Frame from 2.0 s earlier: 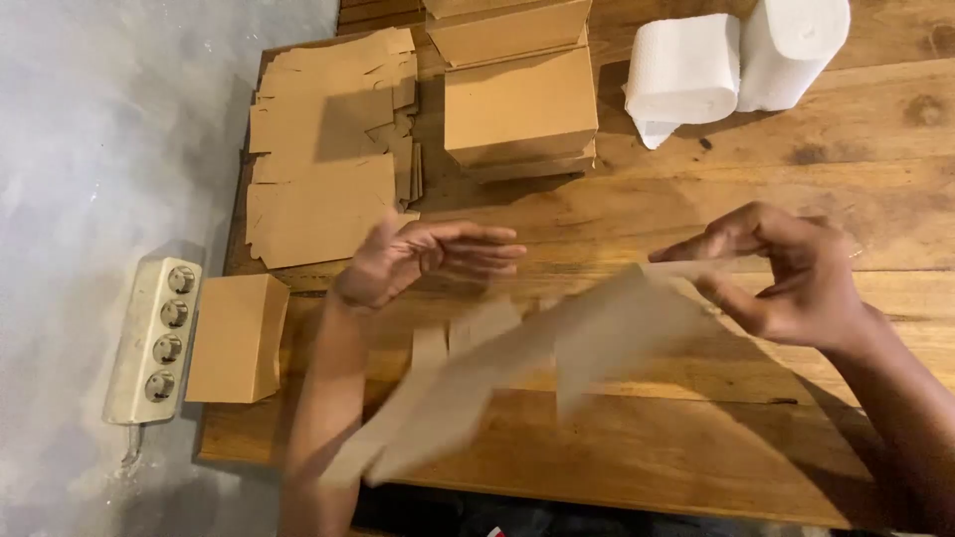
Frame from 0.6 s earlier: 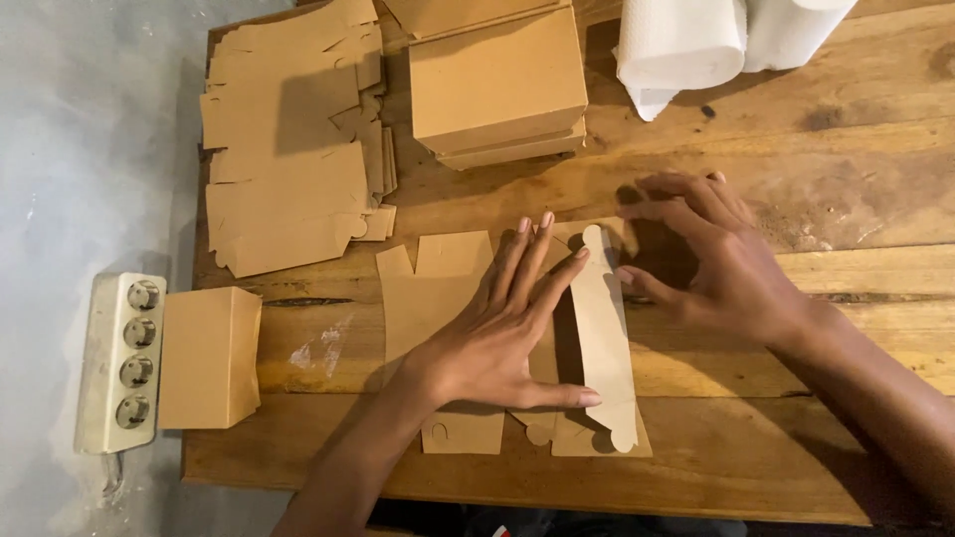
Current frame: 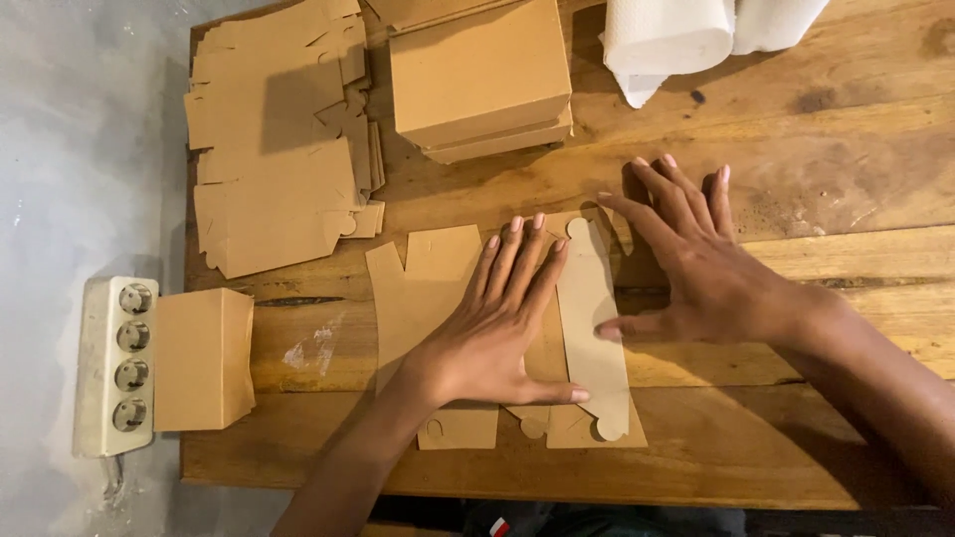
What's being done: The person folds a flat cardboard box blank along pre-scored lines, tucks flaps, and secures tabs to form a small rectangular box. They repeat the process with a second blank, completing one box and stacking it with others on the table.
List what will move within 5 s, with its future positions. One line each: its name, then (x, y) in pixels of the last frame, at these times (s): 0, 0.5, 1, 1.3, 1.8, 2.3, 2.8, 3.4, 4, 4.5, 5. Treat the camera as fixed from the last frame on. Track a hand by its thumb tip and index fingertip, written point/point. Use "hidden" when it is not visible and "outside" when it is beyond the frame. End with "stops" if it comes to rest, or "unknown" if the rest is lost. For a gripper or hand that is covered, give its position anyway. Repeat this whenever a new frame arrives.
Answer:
left hand: (587, 401)/(565, 238) (589, 401)/(566, 240) (588, 403)/(565, 241) (588, 404)/(565, 240) (589, 403)/(566, 239) (588, 403)/(565, 240) (590, 404)/(566, 241) (590, 405)/(568, 240) (589, 404)/(567, 242) (589, 411)/(567, 242) (583, 405)/(574, 256)
right hand: (602, 340)/(593, 194) (604, 396)/(588, 210) (607, 263)/(619, 175) (600, 300)/(614, 179) (604, 384)/(599, 191) (598, 337)/(600, 186) (601, 297)/(609, 183) (601, 393)/(588, 207) (594, 307)/(592, 199) (596, 297)/(599, 191) (609, 399)/(573, 238)

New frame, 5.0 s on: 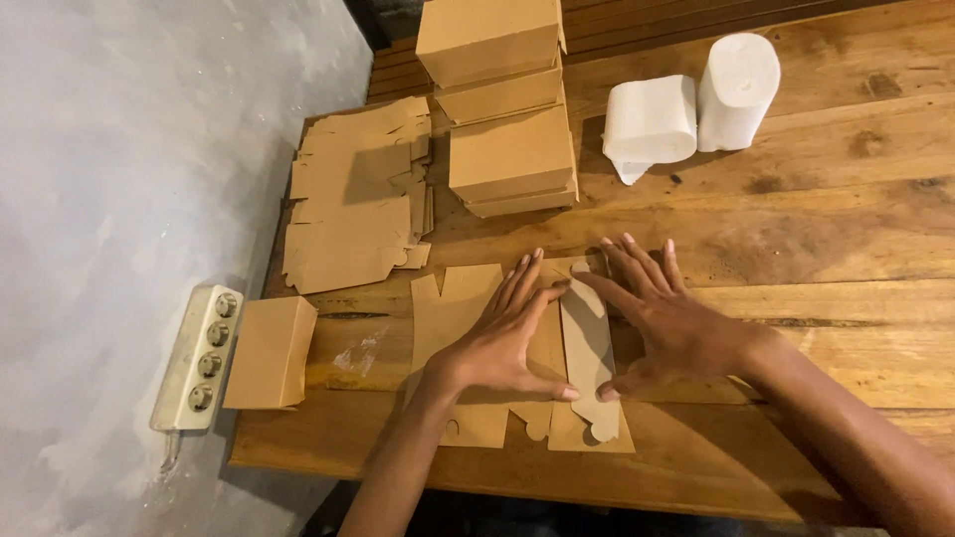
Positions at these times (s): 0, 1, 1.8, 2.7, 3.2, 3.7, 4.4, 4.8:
flat brown cardboard box blank: (521, 354) (514, 348) (515, 363) (512, 350) (507, 334) stops
left hand: (575, 401)/(573, 285) (458, 445)/(420, 390) (554, 399)/(510, 330) (608, 381)/(512, 317) (604, 376)/(507, 306) stops
right hand: (599, 406)/(571, 268) (625, 361)/(621, 355) (615, 426)/(616, 434) (614, 374)/(585, 347) (631, 390)/(550, 282) (600, 365)/(551, 277) (622, 380)/(551, 282) (600, 364)/(552, 283)

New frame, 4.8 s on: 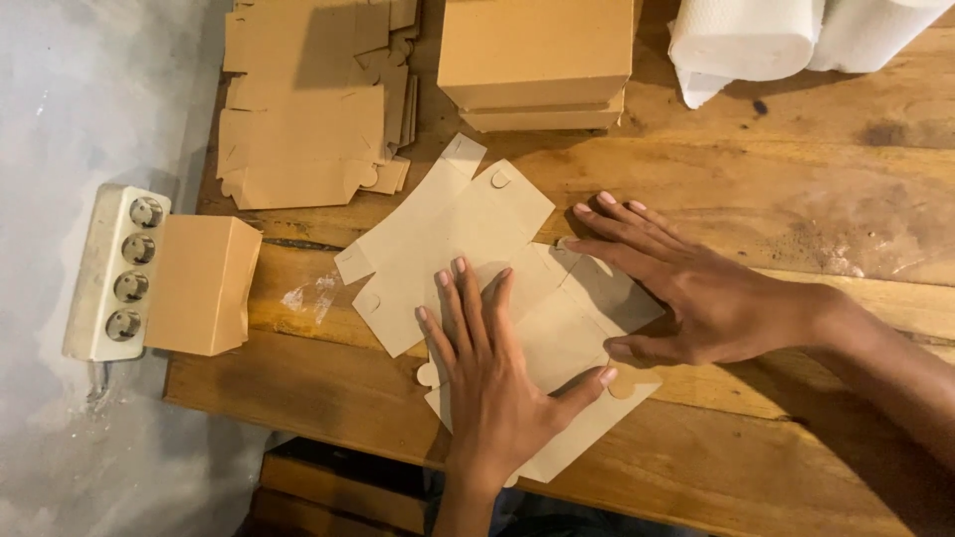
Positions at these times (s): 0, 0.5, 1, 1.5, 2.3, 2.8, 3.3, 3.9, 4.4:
flat brown cardboard box blank: (497, 306) (498, 308) (497, 309) (498, 308) (501, 315) (487, 318) (475, 315) (479, 303) (476, 302)
left hand: (613, 372)/(504, 267) (615, 373)/(506, 267) (614, 374)/(504, 268) (613, 374)/(506, 269) (512, 388)/(491, 319) (490, 468)/(473, 385) (497, 447)/(461, 370) (524, 468)/(470, 359) (506, 437)/(463, 358)
right hand: (611, 355)/(565, 243) (647, 388)/(569, 246) (614, 361)/(565, 244) (629, 382)/(566, 247) (621, 364)/(561, 251) (635, 365)/(559, 254) (584, 425)/(518, 429) (581, 434)/(533, 438) (580, 433)/(530, 437)

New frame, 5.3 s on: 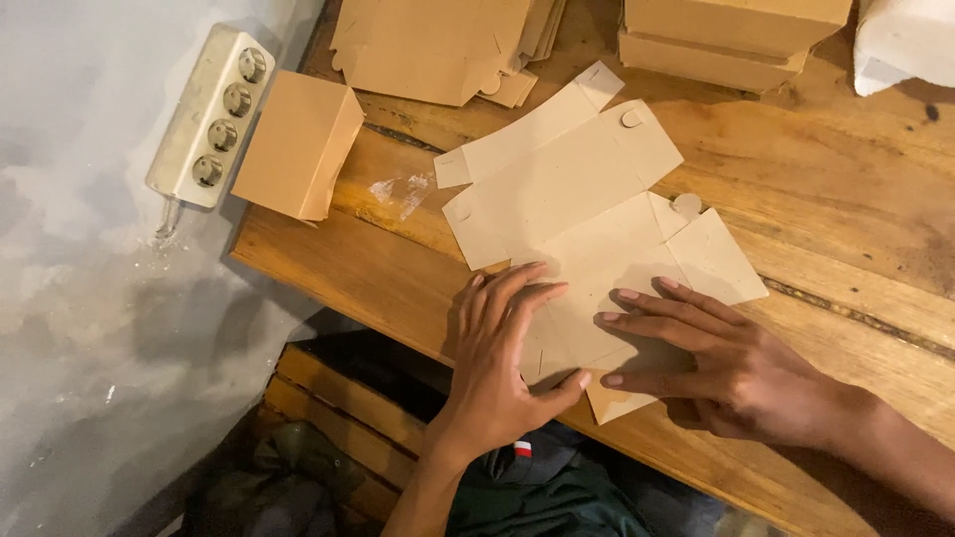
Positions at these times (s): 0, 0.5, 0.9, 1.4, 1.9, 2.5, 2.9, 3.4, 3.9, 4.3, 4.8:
left hand: (588, 368)/(569, 290) (595, 383)/(574, 295) (590, 372)/(577, 306) (579, 408)/(591, 407) (576, 356)/(549, 364) (614, 365)/(566, 322) (705, 405)/(686, 303) (717, 396)/(680, 291) stops
right hand: (650, 389)/(602, 381) (655, 380)/(603, 379) (747, 306)/(685, 314) (766, 346)/(720, 349) (713, 312)/(763, 309) (703, 321)/(698, 307) (715, 311)/(699, 304) (699, 289)/(740, 257) (700, 276)/(739, 250) (696, 308)/(718, 257) (698, 270)/(733, 244)

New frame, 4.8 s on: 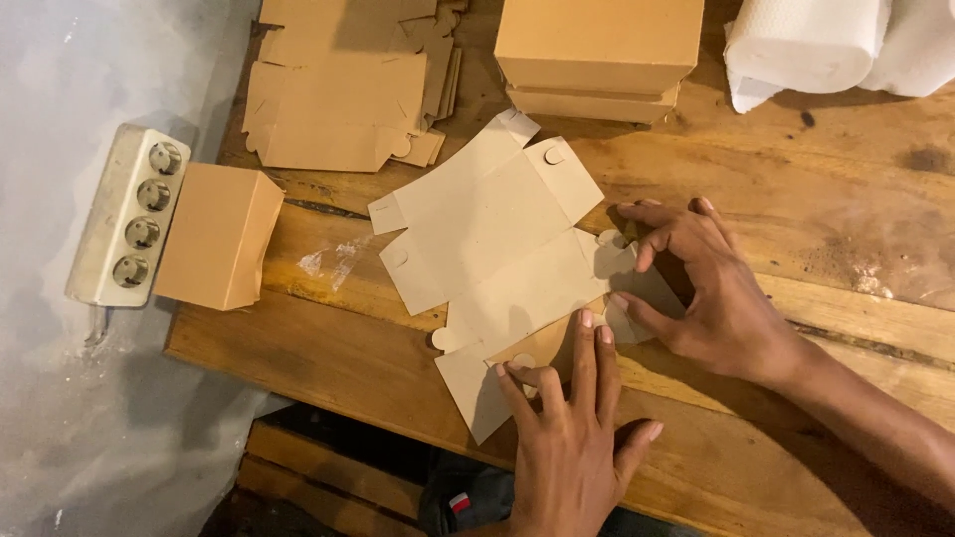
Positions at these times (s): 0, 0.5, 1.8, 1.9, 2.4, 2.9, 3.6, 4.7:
flat brown cardboard box blank: (510, 276) (511, 277) (506, 275) (501, 270) (504, 268) (498, 266) (492, 295) (510, 294)
left hand: (662, 424)/(606, 327) (662, 423)/(605, 325) (631, 478)/(583, 352) (579, 459)/(536, 348) (497, 392)/(483, 341) (481, 377)/(467, 338) (473, 383)/(463, 358) (494, 389)/(483, 359)
right hand: (619, 300)/(642, 273) (626, 323)/(628, 270) (628, 317)/(594, 304) (576, 375)/(543, 354) (578, 391)/(510, 371) (572, 387)/(511, 374) (611, 368)/(554, 347) (675, 348)/(651, 310)

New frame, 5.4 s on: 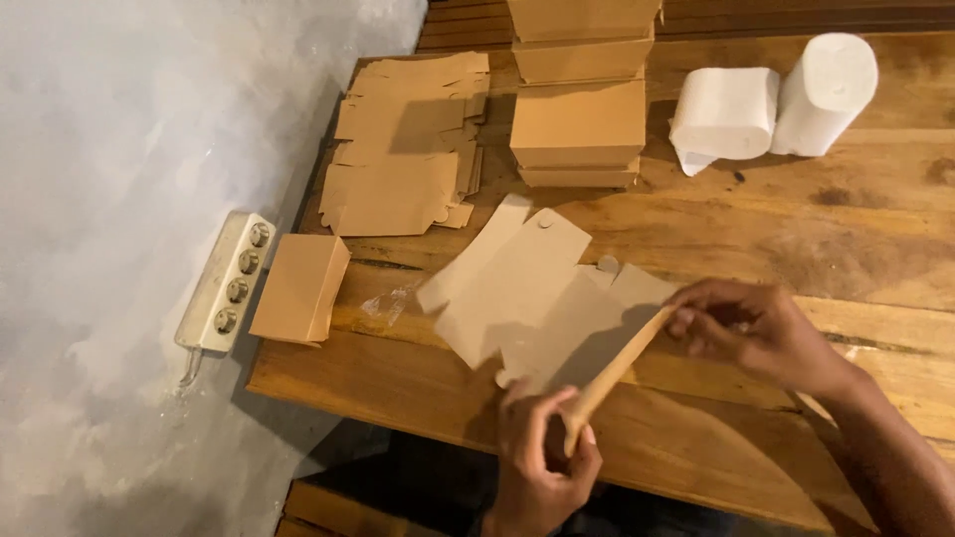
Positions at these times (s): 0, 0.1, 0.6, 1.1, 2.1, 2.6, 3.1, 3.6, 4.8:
flat brown cardboard box blank: (545, 310) (558, 328) (623, 339) (671, 352) (613, 331) stops
left hand: (586, 427)/(574, 397) (628, 445)/(628, 422) (689, 423)/(685, 352) (661, 401)/(680, 281) (569, 346)/(589, 226) (635, 410)/(648, 275) stops
right hand: (683, 323)/(665, 313) (703, 297)/(685, 267) (753, 364)/(744, 332) (817, 353)/(804, 321) (625, 369)/(622, 340) (653, 416)/(642, 352) (678, 318)/(675, 261) (673, 324)/(706, 246) (677, 289)/(742, 211)

